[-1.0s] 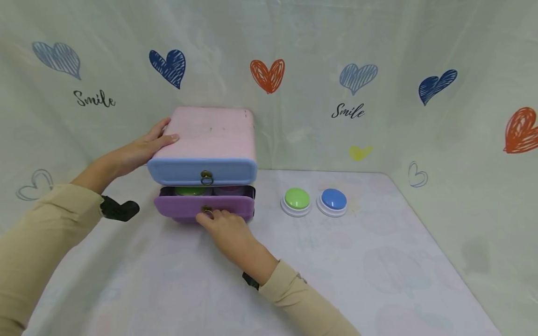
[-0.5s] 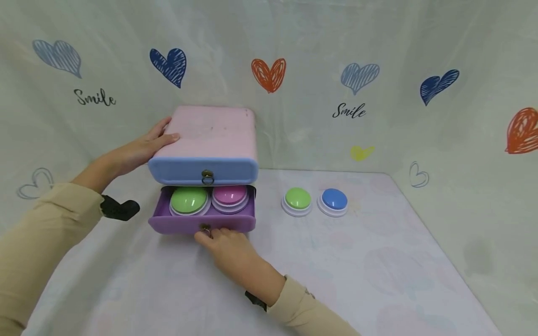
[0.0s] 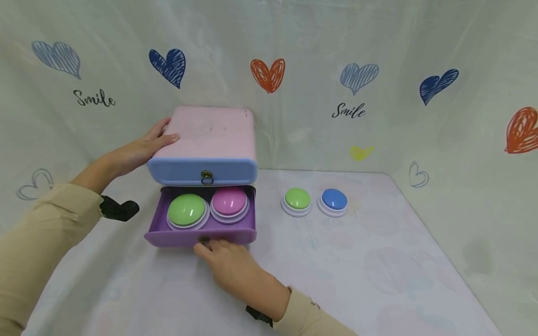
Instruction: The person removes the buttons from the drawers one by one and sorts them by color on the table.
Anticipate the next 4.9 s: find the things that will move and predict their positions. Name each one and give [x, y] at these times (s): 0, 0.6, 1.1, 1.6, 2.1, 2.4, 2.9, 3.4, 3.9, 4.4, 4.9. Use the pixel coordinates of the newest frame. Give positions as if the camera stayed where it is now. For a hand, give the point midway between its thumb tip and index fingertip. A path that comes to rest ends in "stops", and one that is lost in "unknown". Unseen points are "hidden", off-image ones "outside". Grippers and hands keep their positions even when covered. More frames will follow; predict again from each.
pink button with white base: [229, 203] [229, 203] [229, 203] [229, 203] [229, 203] [229, 203] [229, 203] [229, 203] [229, 203] [226, 216] [226, 216]
right hand: [203, 256] [200, 275] [195, 277] [197, 275] [197, 275] [196, 275] [193, 277] [216, 238] [217, 221] [212, 223] [211, 223]

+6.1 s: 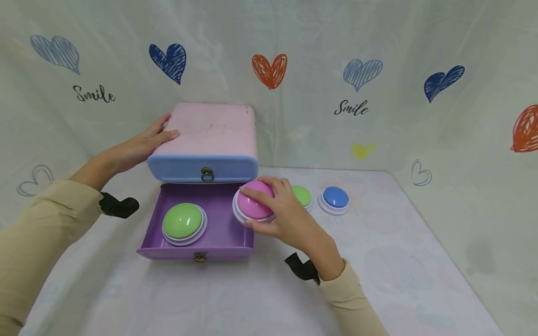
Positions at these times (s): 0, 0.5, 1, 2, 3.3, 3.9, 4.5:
pink button with white base: [255, 203] [293, 190] [328, 183] [368, 195] [370, 201] stops
right hand: [242, 209] [281, 194] [321, 184] [367, 194] [369, 200] [372, 200] [371, 186]

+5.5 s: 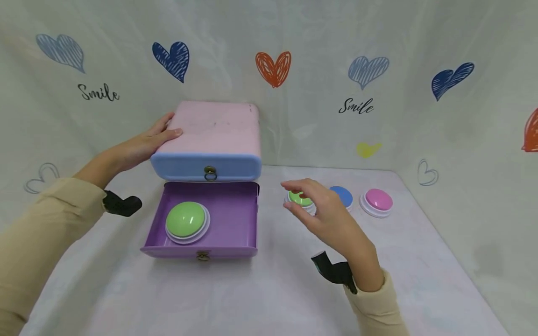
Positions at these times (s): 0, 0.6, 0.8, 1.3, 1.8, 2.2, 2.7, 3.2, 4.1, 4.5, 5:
green button with white base: [187, 221] [187, 221] [187, 221] [187, 221] [186, 222] [186, 223] [186, 223] [188, 222] [203, 213] [220, 210] [241, 209]
right hand: [281, 198] [213, 224] [199, 226] [182, 224] [176, 228] [174, 228] [174, 229] [177, 226] [192, 218] [210, 215] [230, 214]

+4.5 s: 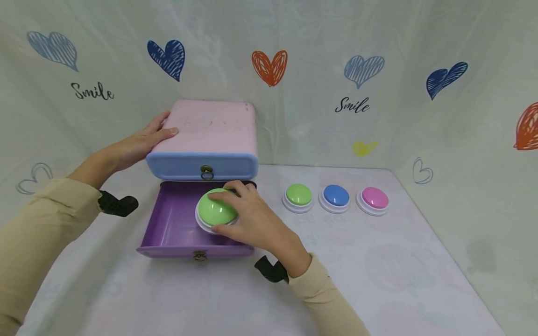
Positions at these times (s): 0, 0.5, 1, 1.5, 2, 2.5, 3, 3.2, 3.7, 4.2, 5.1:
green button with white base: [217, 210] [238, 208] [253, 208] [271, 209] [287, 216] [298, 223] [293, 229] [293, 228] [301, 232] stops
right hand: [207, 215] [227, 214] [244, 212] [263, 212] [280, 218] [292, 224] [288, 229] [286, 229] [295, 232] [290, 230] [213, 278]

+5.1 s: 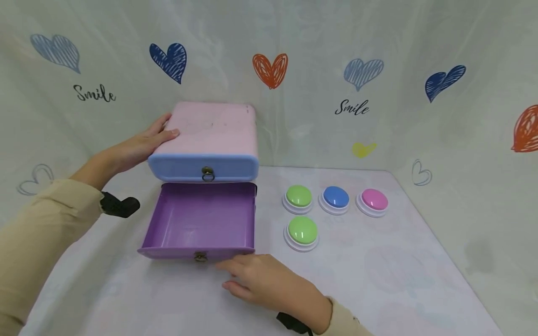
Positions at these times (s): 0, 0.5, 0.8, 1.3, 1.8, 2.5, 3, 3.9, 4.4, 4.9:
purple drawer with ring pull: [201, 224] [201, 224] [201, 223] [201, 223] [202, 222] [205, 215] [206, 211] [207, 196] [208, 191] [209, 191]
right hand: [215, 279] [198, 276] [199, 276] [197, 272] [199, 267] [204, 253] [204, 243] [204, 213] [206, 207] [206, 209]

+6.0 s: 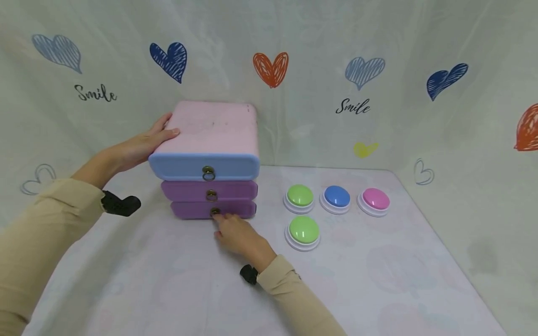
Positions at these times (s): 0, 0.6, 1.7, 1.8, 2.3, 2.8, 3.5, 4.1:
purple drawer with ring pull: [214, 209] [214, 209] [212, 220] [212, 222] [211, 230] [210, 237] [208, 243] [207, 243]
right hand: [211, 226] [212, 223] [212, 240] [211, 243] [207, 256] [206, 272] [203, 286] [208, 286]

